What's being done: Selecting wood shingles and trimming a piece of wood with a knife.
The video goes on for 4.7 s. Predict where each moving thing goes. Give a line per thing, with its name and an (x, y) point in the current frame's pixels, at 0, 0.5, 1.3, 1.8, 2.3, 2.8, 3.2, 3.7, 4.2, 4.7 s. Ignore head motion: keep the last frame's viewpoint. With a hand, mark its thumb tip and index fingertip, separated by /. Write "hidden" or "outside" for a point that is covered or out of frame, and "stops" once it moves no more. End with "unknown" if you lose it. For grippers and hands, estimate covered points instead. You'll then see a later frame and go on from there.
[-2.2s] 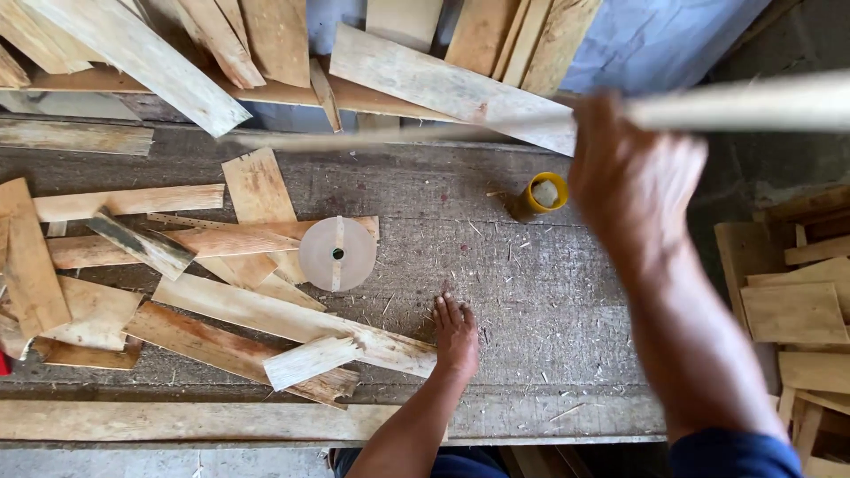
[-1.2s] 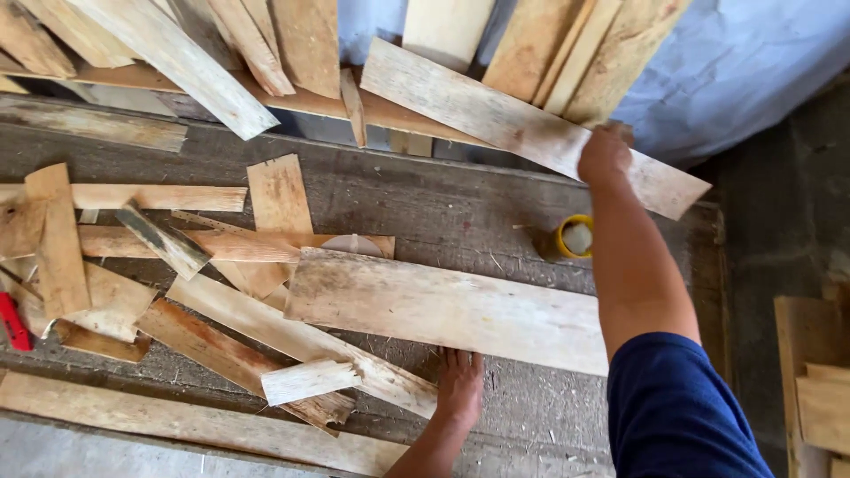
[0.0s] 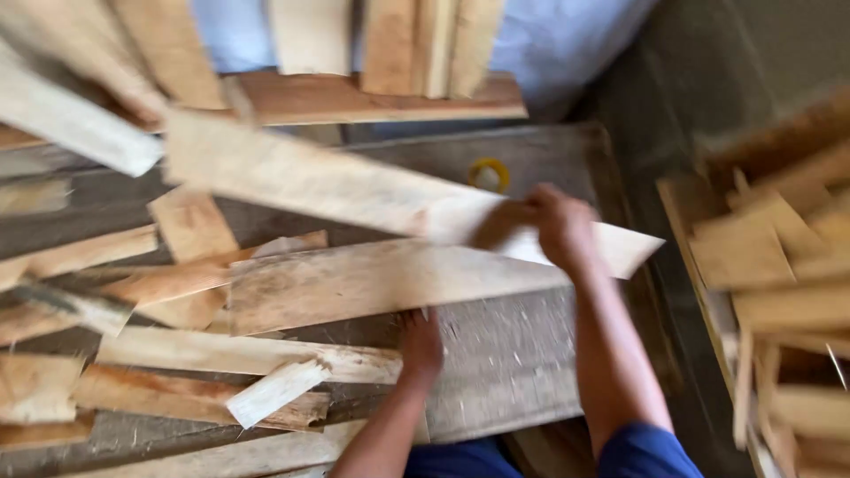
long pale veneer plank with reddish knot: (412, 202) (428, 285) stops
stack of tan veneer sheets: hidden hidden outside outside outside outside outside outside (628, 248) (396, 254)
wide tan shingle with ragged end: hidden hidden hidden hidden hidden hidden hidden hidden (571, 285) (342, 295)
left hand: (430, 326)/(423, 293) (446, 363)/(426, 310) (439, 357)/(408, 302) (444, 356)/(411, 300) (439, 355)/(403, 301) (438, 358)/(407, 303) (436, 359)/(406, 302) (480, 346)/(462, 298) (405, 315)/(425, 305) (275, 344)/(268, 327)
right hand: (529, 199)/(521, 194) (521, 288)/(528, 268) outside outside outside outside outside outside (526, 317)/(560, 309) (313, 334)/(320, 316)

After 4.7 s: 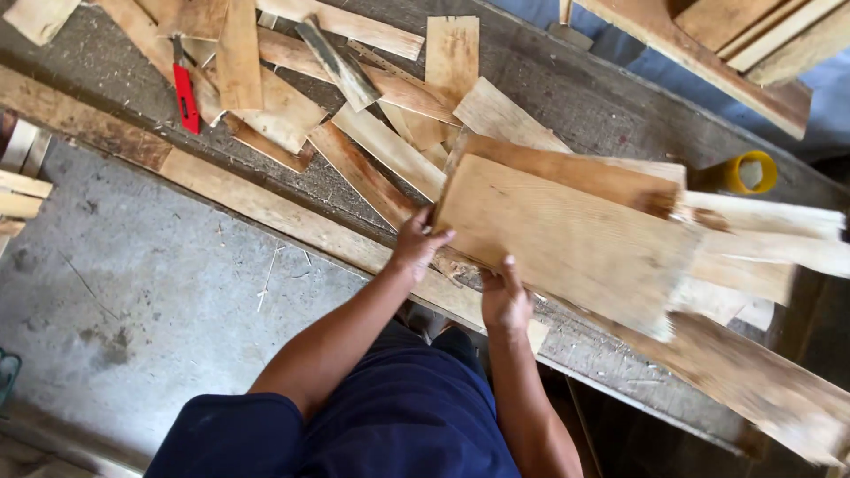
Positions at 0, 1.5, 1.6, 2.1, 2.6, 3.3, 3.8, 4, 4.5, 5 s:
stack of tan veneer sheets: (571, 226) (543, 119) (543, 119) (543, 119) hidden hidden hidden hidden hidden hidden
wide tan shingle with ragged end: (568, 246) (517, 163) (507, 159) (183, 208) outside outside outside outside stops
left hand: (457, 231)/(448, 205) (375, 282)/(369, 278) (357, 284)/(353, 280) (175, 247)/(179, 235) outside outside outside outside outside outside
right hand: (517, 257)/(519, 242) (560, 137)/(563, 133) (540, 122)/(545, 120) (196, 167)/(211, 165) (36, 132)/(52, 139) outside outside outside (7, 81)/(7, 85) (26, 78)/(40, 76)

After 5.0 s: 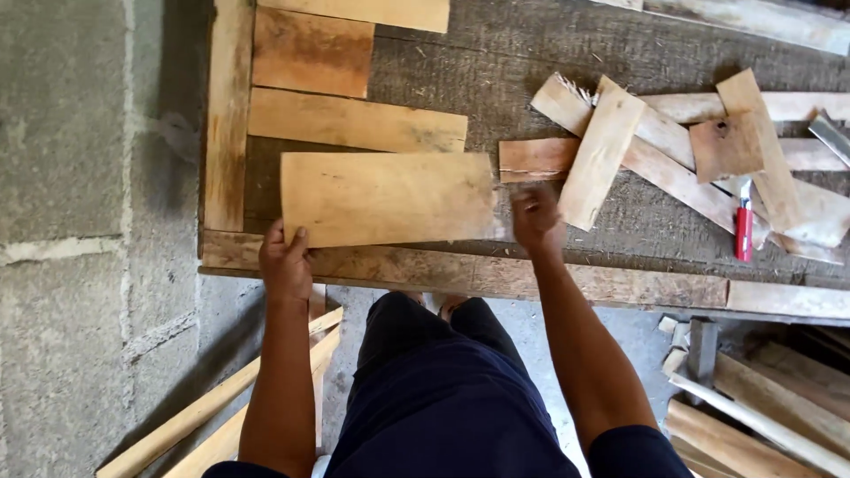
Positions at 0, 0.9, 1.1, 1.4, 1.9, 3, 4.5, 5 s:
wide tan shingle with ragged end: (388, 198) (407, 190) (402, 191) (397, 190) (409, 184) (458, 164) (472, 153) (487, 152)
red utility knife: (744, 227) (744, 227) (744, 227) (744, 227) (744, 227) (744, 227) (767, 201) (587, 155)
pale rectangular veneer offcut: (602, 153) (707, 129) (801, 131) stops
pale veneer strip with frayed edge: (651, 165) (651, 165) (619, 127) (613, 121) (605, 116) (597, 135) (680, 133) (680, 133)
pale narrow veneer strip: (664, 135) (664, 135) (670, 111) (667, 113) (656, 132) (752, 146) stops
reddish split veneer strip: (539, 159) (539, 159) (539, 159) (539, 159) (539, 159) (618, 167) (654, 166) (654, 166)
left hand: (304, 227)/(298, 214) (342, 255)/(331, 240) (344, 265)/(331, 249) (343, 270)/(331, 255) (352, 261)/(338, 246) (389, 221)/(379, 205) (407, 191)/(396, 182) (511, 176)/(525, 159)
right hand: (514, 199)/(522, 193) (654, 174)/(707, 104) (625, 178)/(636, 90) (636, 179)/(625, 93) (653, 173)/(634, 106) (566, 190)/(553, 157) (742, 217)/(749, 211) (591, 186)/(588, 147)

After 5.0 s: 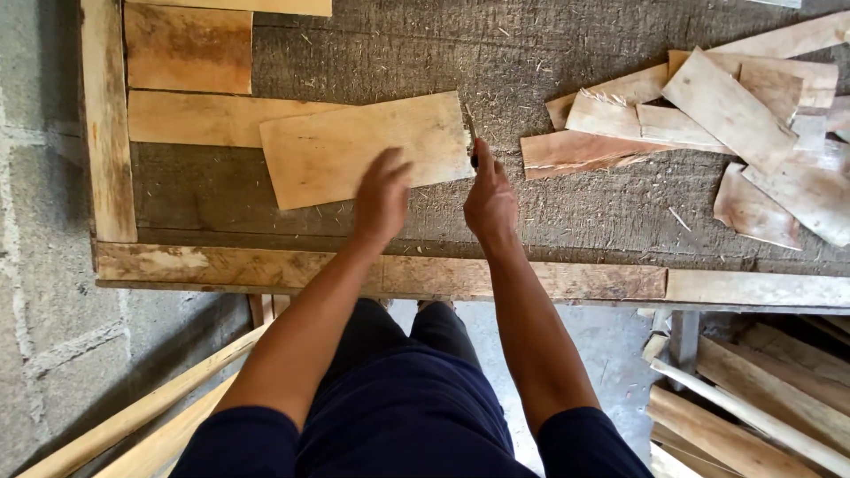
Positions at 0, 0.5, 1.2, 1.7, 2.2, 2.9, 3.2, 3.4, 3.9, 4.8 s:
red utility knife: (474, 149) (459, 117) (458, 138) (467, 169) (476, 203) (468, 146) (470, 155) (471, 179) (489, 184) (545, 194)
left hand: (398, 174)/(407, 156) (448, 167)/(454, 129) (454, 164)/(456, 128) (442, 167)/(458, 128) (453, 167)/(455, 128) (455, 169)/(454, 129) (451, 170)/(455, 124) (440, 167)/(452, 130) (446, 166)/(454, 132) (447, 169)/(453, 134)
right hand: (488, 182)/(481, 138) (479, 149)/(474, 105) (484, 175)/(471, 133) (486, 200)/(476, 166) (493, 235)/(483, 196) (479, 163)/(472, 137) (484, 173)/(472, 147) (489, 201)/(475, 172) (495, 198)/(487, 173) (541, 216)/(532, 177)

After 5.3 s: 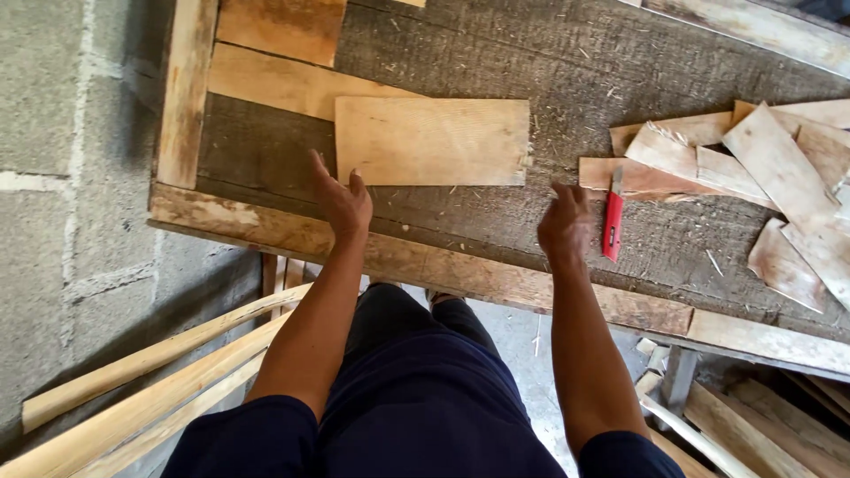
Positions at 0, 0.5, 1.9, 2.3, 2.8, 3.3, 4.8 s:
wide tan shingle with ragged end: (432, 141) (434, 154) (307, 36) (361, 85) (456, 181) (461, 132) (351, 166)
long narrow tan shingle: (305, 88) (305, 88) (305, 88) (305, 88) (306, 94) (320, 102) (317, 102)
left hand: (358, 172)/(325, 149) (340, 178)/(320, 157) (206, 38)/(205, 24) (257, 97)/(262, 85) (228, 89)/(233, 78) (264, 79)/(264, 62) (258, 29)/outside
right hand: (558, 204)/(563, 182) (525, 199)/(531, 190) (401, 99)/(408, 84) (460, 124)/(468, 118) (549, 209)/(546, 208) (528, 216)/(527, 211) (409, 25)/(418, 22)

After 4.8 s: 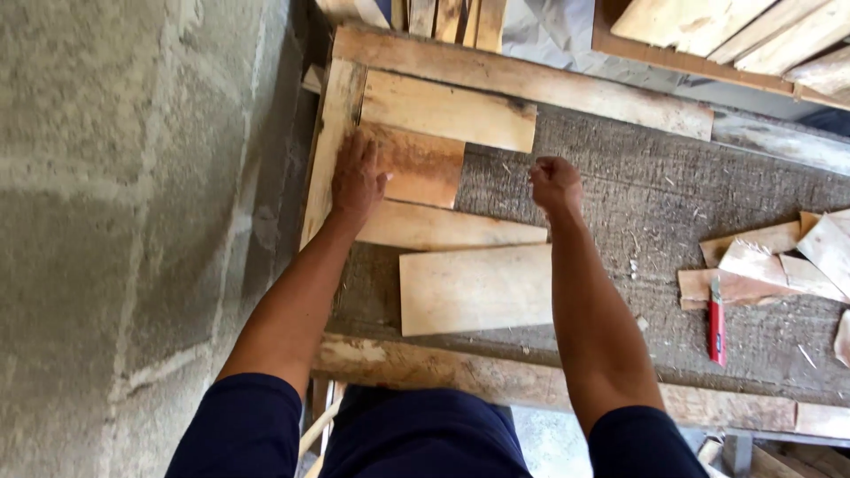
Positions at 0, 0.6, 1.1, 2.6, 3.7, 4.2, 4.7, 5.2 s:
short orange-brown shingle: (412, 167) (412, 167) (412, 167) (402, 116) (404, 110) stops
pale shingle with dark knot: (449, 112) (454, 101) (569, 195) (595, 227) stops
left hand: (387, 172)/(371, 137) (396, 155)/(376, 113) (386, 150)/(370, 111) (341, 168)/(346, 130) (341, 169)/(346, 130) (341, 168)/(348, 129) (339, 169)/(343, 128) (347, 152)/(346, 133)
right hand: (535, 166)/(538, 161) (540, 127)/(540, 134) (638, 192)/(631, 190) (459, 130)/(457, 137) (459, 125)/(455, 133) (461, 127)/(462, 128) stops

